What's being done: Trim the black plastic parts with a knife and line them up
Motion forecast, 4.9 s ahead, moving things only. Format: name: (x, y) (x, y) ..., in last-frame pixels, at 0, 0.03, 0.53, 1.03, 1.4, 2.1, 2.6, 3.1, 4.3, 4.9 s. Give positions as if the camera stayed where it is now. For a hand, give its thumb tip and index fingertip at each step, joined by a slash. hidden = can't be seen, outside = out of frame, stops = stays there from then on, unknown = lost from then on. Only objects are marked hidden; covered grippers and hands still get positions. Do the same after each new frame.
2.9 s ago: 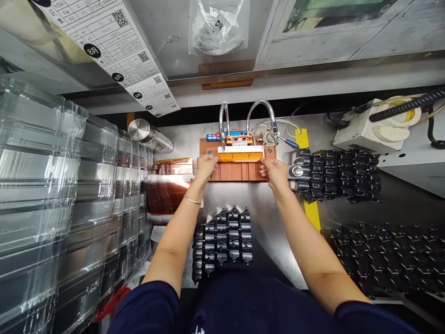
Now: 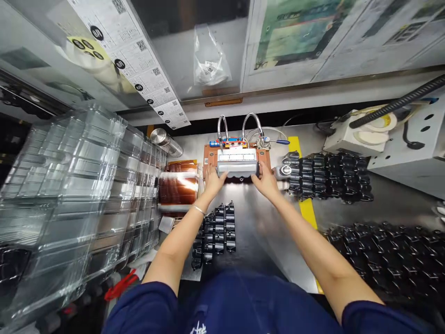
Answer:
black plastic part: (238, 169) (238, 173) (247, 210) (211, 224) outside (34, 218) stops
amber film strip: hidden hidden hidden hidden hidden hidden hidden (169, 211) (176, 225) (232, 193)
left hand: (226, 173)/(216, 165) (226, 176)/(217, 168) (226, 231)/(232, 232) (187, 253)/(187, 252) outside (177, 219)/(177, 207) (180, 213)/(187, 209) (163, 216)/(167, 216) (192, 230)/(196, 232) (165, 198)/(167, 203)
right hand: (252, 180)/(255, 164) (252, 180)/(255, 164) (263, 207)/(268, 193) (229, 273)/(218, 257) (212, 222)/(206, 213) (273, 144)/(279, 143) (227, 183)/(231, 180) (188, 214)/(182, 207) (188, 230)/(195, 228) (252, 193)/(257, 193)

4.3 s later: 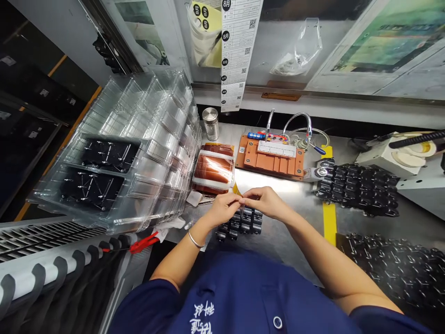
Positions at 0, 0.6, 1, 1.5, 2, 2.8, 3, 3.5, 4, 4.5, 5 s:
black plastic part: (257, 223) (257, 223) (257, 223) (257, 223) (257, 223) (257, 223) (257, 223) (263, 208) (274, 165) (276, 156) (277, 153)
amber film strip: (236, 191) (288, 176) (304, 190) (285, 160) (281, 149) (281, 150) (280, 150) (279, 150) (279, 150) hidden hidden
blue-handled valve lever: (319, 150) (319, 150) (319, 150) (319, 150) (319, 150) (319, 150) (319, 150) (319, 150) (319, 150) (326, 150) (329, 140)
left hand: (241, 201)/(243, 204) (202, 173)/(202, 178) (222, 176)/(216, 170) (264, 155)/(259, 159) (259, 151)/(255, 153) (259, 151)/(255, 152) (259, 151)/(255, 153) (251, 166)/(249, 169) (266, 167)/(269, 165) (267, 160)/(268, 158) (267, 159)/(270, 156)
right hand: (243, 199)/(243, 201) (307, 180)/(306, 182) (310, 197)/(303, 198) (301, 159)/(298, 164) (293, 157)/(297, 162) (292, 158)/(297, 163) (294, 157)/(297, 164) (261, 211)/(262, 207) (275, 171)/(271, 166) (321, 153)/(317, 151) (325, 143)/(321, 144)

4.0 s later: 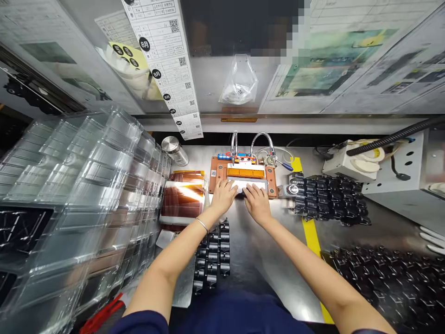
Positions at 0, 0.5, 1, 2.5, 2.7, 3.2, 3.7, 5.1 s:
black plastic part: (245, 186) (247, 175) (247, 172) (14, 185) (67, 168) (84, 158) stops
amber film strip: hidden hidden hidden hidden hidden (175, 215) (182, 242) (252, 221)
blue-handled valve lever: (287, 166) (292, 164) (292, 155) (288, 158) stops
left hand: (237, 191)/(239, 188) (238, 182)/(239, 178) (238, 180)/(240, 177) (19, 246)/outside (49, 194)/(20, 176) (163, 228)/(172, 234) (190, 243)/(196, 243) (171, 209)/(173, 210)
right hand: (247, 194)/(243, 188) (288, 167)/(285, 165) (289, 158)/(287, 158) (203, 255)/(197, 243) (189, 229)/(184, 215) (188, 221)/(186, 217) (188, 243)/(187, 240) (277, 225)/(277, 221)

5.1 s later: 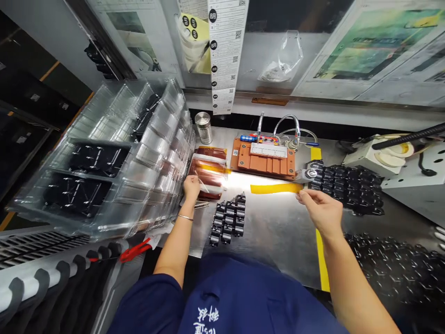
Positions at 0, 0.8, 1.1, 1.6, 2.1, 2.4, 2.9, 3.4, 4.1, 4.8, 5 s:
black plastic part: (239, 216) (239, 216) (239, 216) (239, 216) (239, 216) (239, 216) (239, 216) (242, 207) (269, 164) (268, 155) (267, 165)
amber film strip: (276, 188) (298, 186) (296, 179) (276, 151) (272, 150) (273, 150) (273, 151) (272, 150) (272, 150) hidden hidden
blue-handled valve lever: (312, 144) (317, 147) (319, 152) (314, 146) stops
left hand: (197, 178)/(199, 179) (317, 151)/(320, 153) (317, 160)/(313, 161) (258, 155)/(254, 158) (253, 153)/(250, 155) (253, 153)/(250, 154) (253, 154)/(248, 156) (245, 166)/(239, 171) (261, 169)/(263, 165) (252, 153)/(248, 149) (256, 167)/(248, 157)
right hand: (298, 194)/(297, 194) (308, 197)/(300, 199) (302, 184)/(297, 187) (289, 161)/(290, 164) (284, 158)/(289, 161) (284, 158)/(289, 161) (287, 159)/(288, 163) (240, 221)/(242, 212) (278, 172)/(274, 167) (291, 156)/(292, 152) (281, 172)/(286, 160)

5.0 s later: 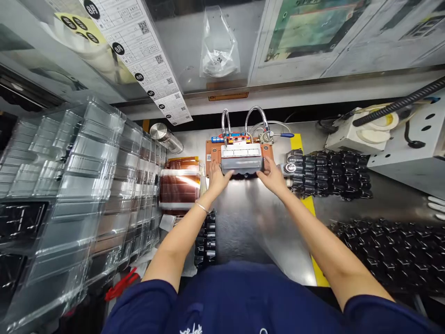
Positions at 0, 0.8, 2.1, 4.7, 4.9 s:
black plastic part: (242, 165) (76, 221) (15, 169) hidden hidden
amber film strip: hidden hidden (205, 225) outside outside
left hand: (230, 171)/(221, 161) (61, 263)/outside (198, 237)/(204, 226) outside (348, 303)/(342, 297)
right hand: (257, 172)/(261, 156) (223, 240)/(217, 228) (196, 250)/(196, 232) outside outside

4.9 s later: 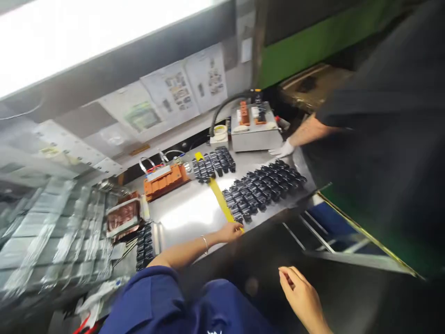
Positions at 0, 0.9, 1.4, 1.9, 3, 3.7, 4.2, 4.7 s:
black plastic part: (148, 243) (148, 243) (148, 243) (148, 243) (148, 243) (154, 238) (161, 192) (164, 175)
black plastic part: (140, 249) (140, 249) (140, 249) (140, 249) (140, 249) (144, 244) (159, 234) (159, 234)
amber film strip: (306, 284) (177, 202) (161, 182) (165, 174) (165, 174) (164, 174) (164, 174) hidden
blue-handled valve lever: hidden (184, 153) (175, 156) stops
left hand: (245, 230)/(244, 231) (193, 155)/(194, 153) (151, 175)/(163, 185) (155, 180)/(152, 183) (156, 179)/(151, 182) (147, 234)/(147, 237) (144, 206)/(146, 207) (162, 183)/(164, 180)
right hand: (280, 270)/(277, 271) (178, 206)/(178, 211) (167, 172)/(173, 174) (174, 170)/(176, 171) (173, 171)/(177, 173) (150, 245)/(158, 231) (168, 194)/(166, 190) (175, 170)/(177, 168)

